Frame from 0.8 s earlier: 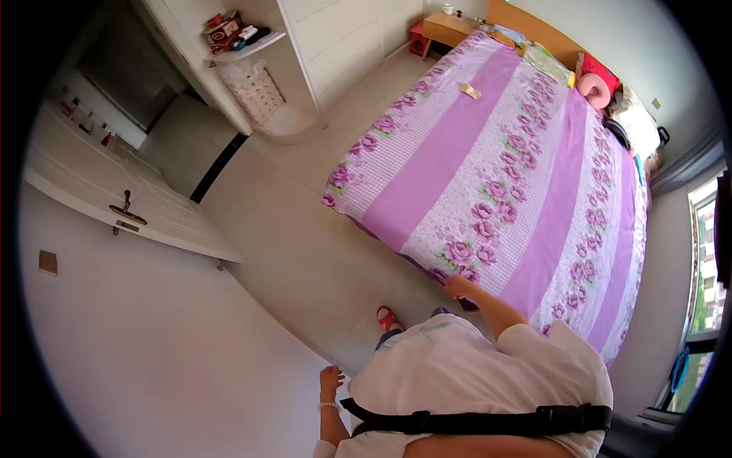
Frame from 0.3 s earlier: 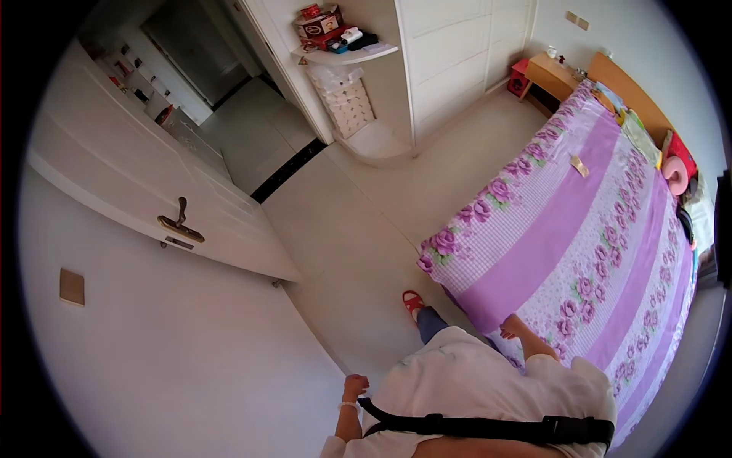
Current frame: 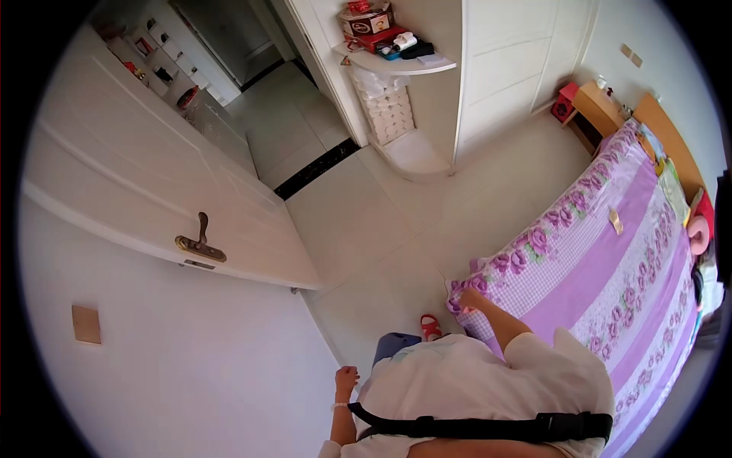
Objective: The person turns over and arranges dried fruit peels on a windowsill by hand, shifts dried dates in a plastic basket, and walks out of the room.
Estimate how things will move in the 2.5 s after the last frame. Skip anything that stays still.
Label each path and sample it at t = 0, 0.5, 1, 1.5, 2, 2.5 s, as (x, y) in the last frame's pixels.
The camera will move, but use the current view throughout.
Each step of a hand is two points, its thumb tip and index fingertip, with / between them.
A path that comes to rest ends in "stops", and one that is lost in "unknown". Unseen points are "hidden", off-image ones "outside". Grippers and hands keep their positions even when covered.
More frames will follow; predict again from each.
left hand: (356, 367)/(360, 371) (326, 300)/(325, 303) (300, 205)/(300, 209) (292, 177)/(293, 185) (247, 143)/(247, 145) (247, 126)/(247, 129)
right hand: (465, 309)/(465, 307) (434, 246)/(437, 250) (384, 164)/(386, 168) (331, 133)/(335, 136) (306, 103)/(308, 105) (296, 91)/(298, 92)

